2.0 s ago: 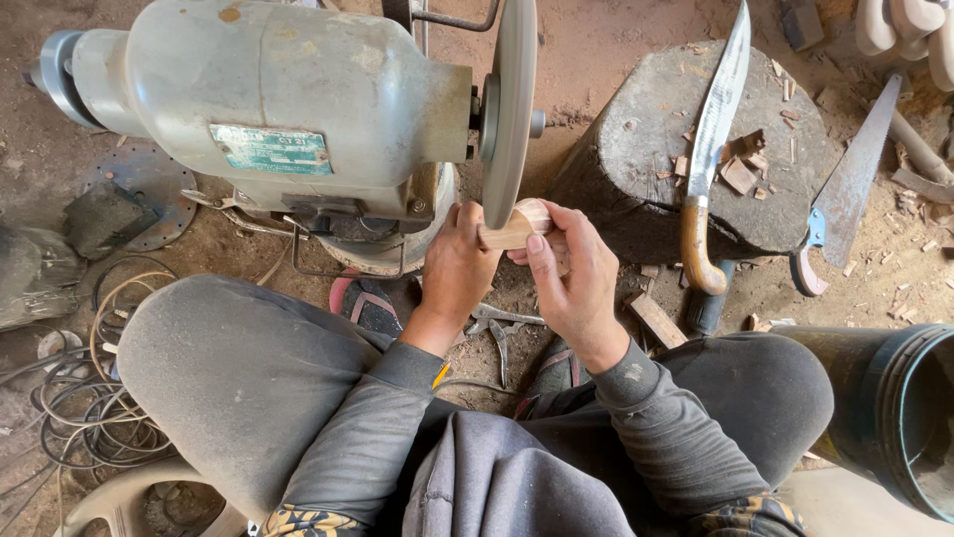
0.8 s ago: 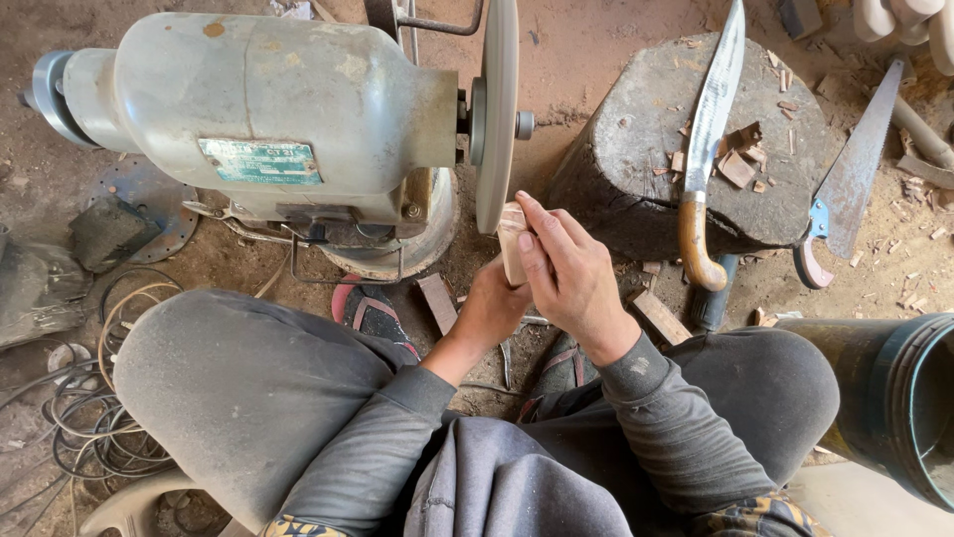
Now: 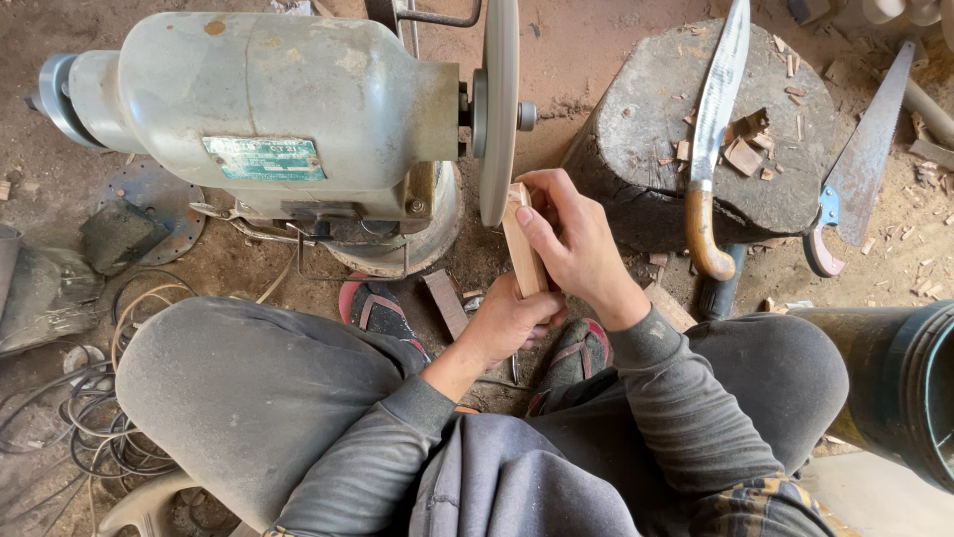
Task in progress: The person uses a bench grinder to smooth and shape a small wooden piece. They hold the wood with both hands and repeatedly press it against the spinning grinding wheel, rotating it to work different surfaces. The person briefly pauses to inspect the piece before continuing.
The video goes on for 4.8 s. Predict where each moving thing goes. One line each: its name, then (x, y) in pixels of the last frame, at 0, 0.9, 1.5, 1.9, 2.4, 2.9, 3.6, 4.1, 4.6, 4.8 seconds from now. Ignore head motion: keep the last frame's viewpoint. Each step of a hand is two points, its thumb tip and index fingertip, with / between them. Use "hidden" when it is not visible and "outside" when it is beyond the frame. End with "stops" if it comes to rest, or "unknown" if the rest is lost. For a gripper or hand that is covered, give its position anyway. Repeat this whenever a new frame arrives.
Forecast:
light wooden handle piece: (523, 245) (520, 243) (521, 233) (522, 215) (519, 196) (519, 183) (527, 240) (581, 292) (568, 268) (554, 251)
left hand: (559, 301)/(557, 312) (549, 280)/(550, 298) (548, 286)/(545, 293) (536, 281)/(549, 280) (527, 256)/(542, 265) (528, 234)/(543, 248) (544, 312)/(556, 319) (569, 347)/(555, 310) (551, 304)/(529, 288) (535, 280)/(521, 264)
right hand: (521, 211)/(526, 183) (522, 172)/(526, 176) (524, 158)/(524, 171) (525, 144)/(529, 162) (528, 134)/(531, 151) (532, 118)/(534, 139) (533, 170)/(532, 174) (645, 256)/(590, 205) (617, 265)/(584, 206) (596, 248)/(579, 195)

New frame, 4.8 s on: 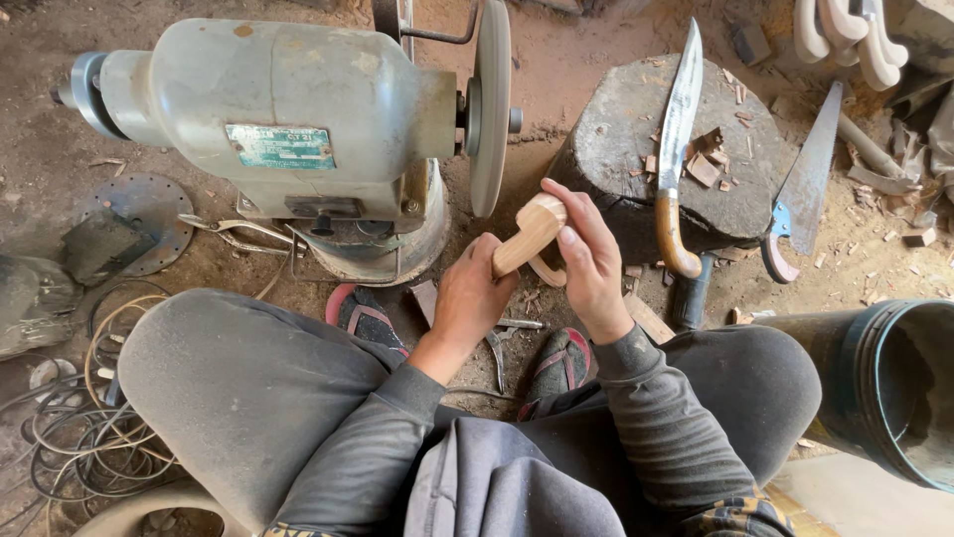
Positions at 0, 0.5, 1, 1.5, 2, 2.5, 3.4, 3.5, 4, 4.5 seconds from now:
light wooden handle piece: (528, 239) (503, 227) (501, 232) (505, 229) (501, 229) (504, 222) (501, 195) (501, 192) (505, 178) (569, 196)
left hand: (512, 272)/(499, 256) (512, 256)/(511, 223) (527, 268)/(532, 261) (529, 288)/(527, 294) (527, 280)/(519, 282) (532, 269)/(526, 272) (536, 250)/(516, 258) (535, 246)/(515, 254) (534, 222)/(515, 234) (529, 220)/(540, 213)
right hand: (562, 228)/(546, 183) (514, 225)/(516, 182) (514, 215)/(509, 175) (505, 199)/(508, 163) (501, 183)/(501, 170) (505, 167)/(504, 168) (508, 141)/(505, 144) (511, 140)/(506, 143) (519, 115)/(518, 129) (629, 185)/(629, 159)

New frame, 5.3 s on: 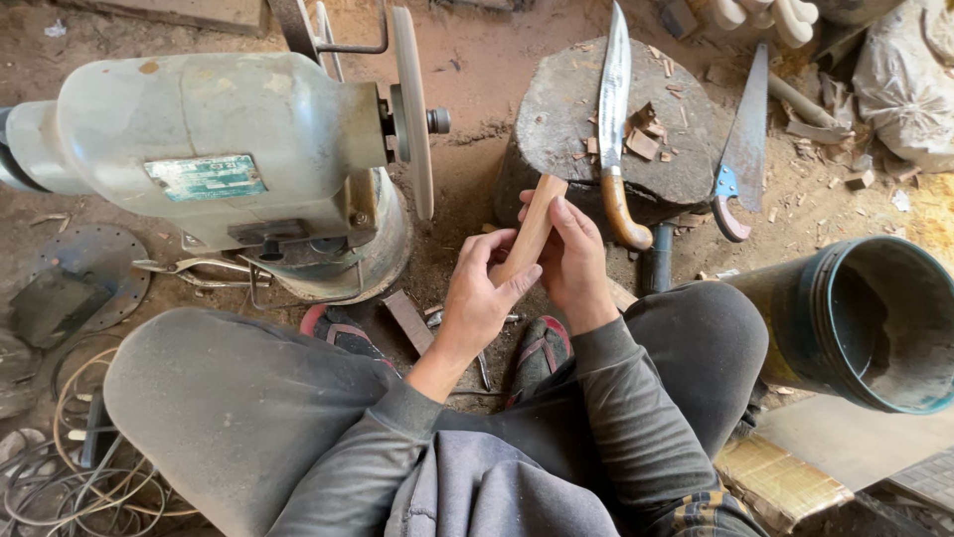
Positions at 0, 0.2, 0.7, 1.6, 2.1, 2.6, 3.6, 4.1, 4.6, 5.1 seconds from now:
light wooden handle piece: (532, 231) (524, 223) (468, 194) (443, 178) (439, 179) (445, 194) (455, 250) (502, 263) (467, 218) (456, 188)
left hand: (538, 269)/(514, 234) (525, 280)/(506, 266) (477, 225)/(486, 244) (448, 199)/(463, 239) (446, 211)/(462, 251) (453, 236)/(474, 273) (477, 302)/(495, 324) (528, 321)/(507, 306) (488, 257)/(494, 275) (471, 210)/(482, 237)
right hand: (560, 200)/(530, 196) (551, 178)/(543, 155) (484, 150)/(476, 145) (455, 135)/(453, 126) (449, 137)/(450, 125) (455, 144)/(451, 129) (454, 203)/(452, 173) (519, 223)/(505, 192) (475, 170)/(468, 163) (463, 135)/(453, 136)

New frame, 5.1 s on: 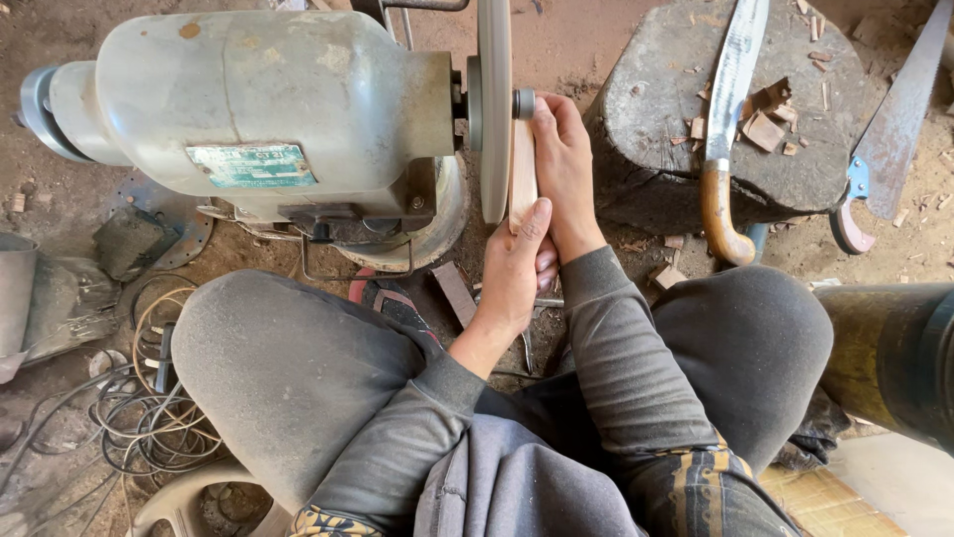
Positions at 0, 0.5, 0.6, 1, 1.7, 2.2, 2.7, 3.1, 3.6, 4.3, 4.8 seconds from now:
light wooden handle piece: (523, 172) (511, 177) (510, 187) (510, 230) (601, 282) (568, 254) (557, 230) (550, 198) (544, 172) (528, 179) (524, 254)
left hand: (539, 206)/(546, 234) (523, 223)/(530, 259) (522, 235)/(531, 271) (527, 286)/(541, 315) (586, 349)/(552, 296) (558, 320)/(526, 276) (540, 291)/(521, 268) (522, 255)/(527, 247) (525, 235)/(529, 240) (511, 243)/(516, 242) (520, 312)/(526, 300)
right hand: (540, 106)/(527, 104) (526, 113)/(525, 93) (521, 122)/(524, 101) (517, 165)/(522, 137) (653, 255)/(646, 193) (610, 213)/(592, 158) (587, 184)/(580, 145) (577, 159)/(578, 116) (569, 124)/(571, 87) (544, 131)/(548, 90) (535, 212)/(532, 170)

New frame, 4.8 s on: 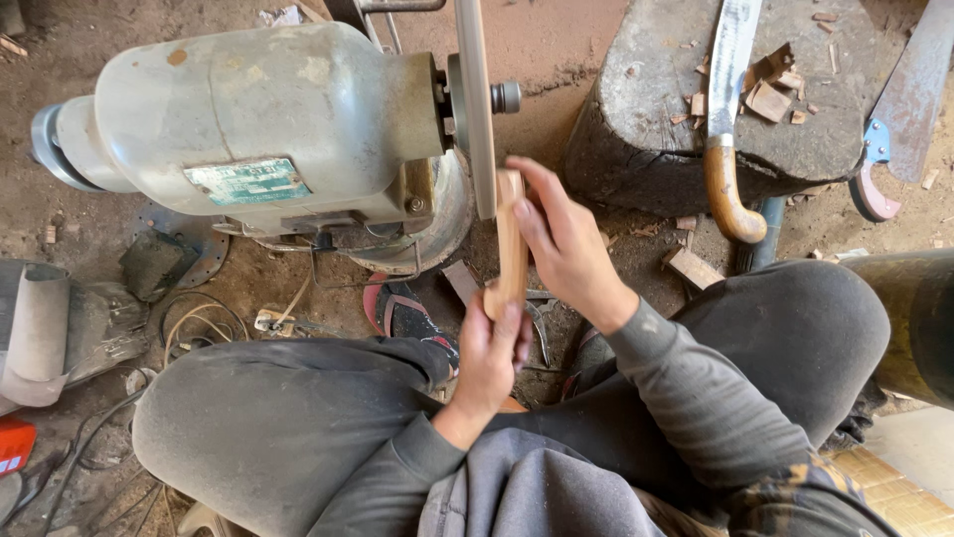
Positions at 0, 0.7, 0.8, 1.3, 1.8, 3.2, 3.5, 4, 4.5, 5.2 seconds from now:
light wooden handle piece: (511, 246) (529, 170) (528, 166) (520, 159) (515, 159) (539, 274) (549, 243) (537, 172) (518, 157) (507, 233)
left hand: (512, 305)/(519, 292) (541, 228)/(526, 225) (542, 222)/(529, 219) (535, 209)/(535, 215) (530, 207)/(530, 213) (538, 335)/(511, 312) (548, 297)/(513, 276) (550, 231)/(541, 220) (530, 208)/(524, 226) (518, 289)/(520, 291)
right hand: (516, 203)/(511, 159) (547, 119)/(551, 84) (546, 111)/(551, 80) (531, 90)/(538, 74) (529, 92)/(536, 77) (574, 236)/(565, 195) (586, 200)/(581, 160) (550, 132)/(562, 87) (539, 99)/(543, 70) (525, 189)/(533, 150)

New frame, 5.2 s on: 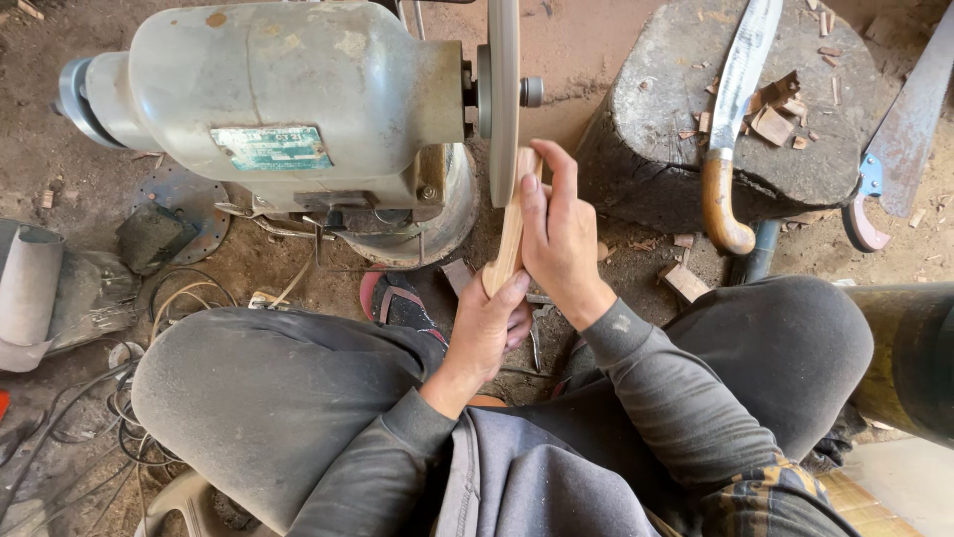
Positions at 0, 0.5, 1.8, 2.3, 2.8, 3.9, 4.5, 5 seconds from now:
light wooden handle piece: (511, 224) (547, 259) (514, 197) (532, 287) (551, 243) (526, 171) (513, 225) (533, 264)
left hand: (519, 278)/(520, 283) (541, 316)/(509, 283) (530, 244)/(526, 261) (549, 342)/(541, 326) (538, 297)/(520, 269) (535, 209)/(529, 193) (522, 269)/(514, 266) (520, 321)/(490, 289)
right hand: (531, 181)/(541, 145) (585, 229)/(586, 184) (531, 148)/(540, 113) (556, 260)/(557, 213) (586, 205)/(581, 162) (538, 111)/(547, 76) (529, 175)/(540, 133) (555, 258)/(575, 199)

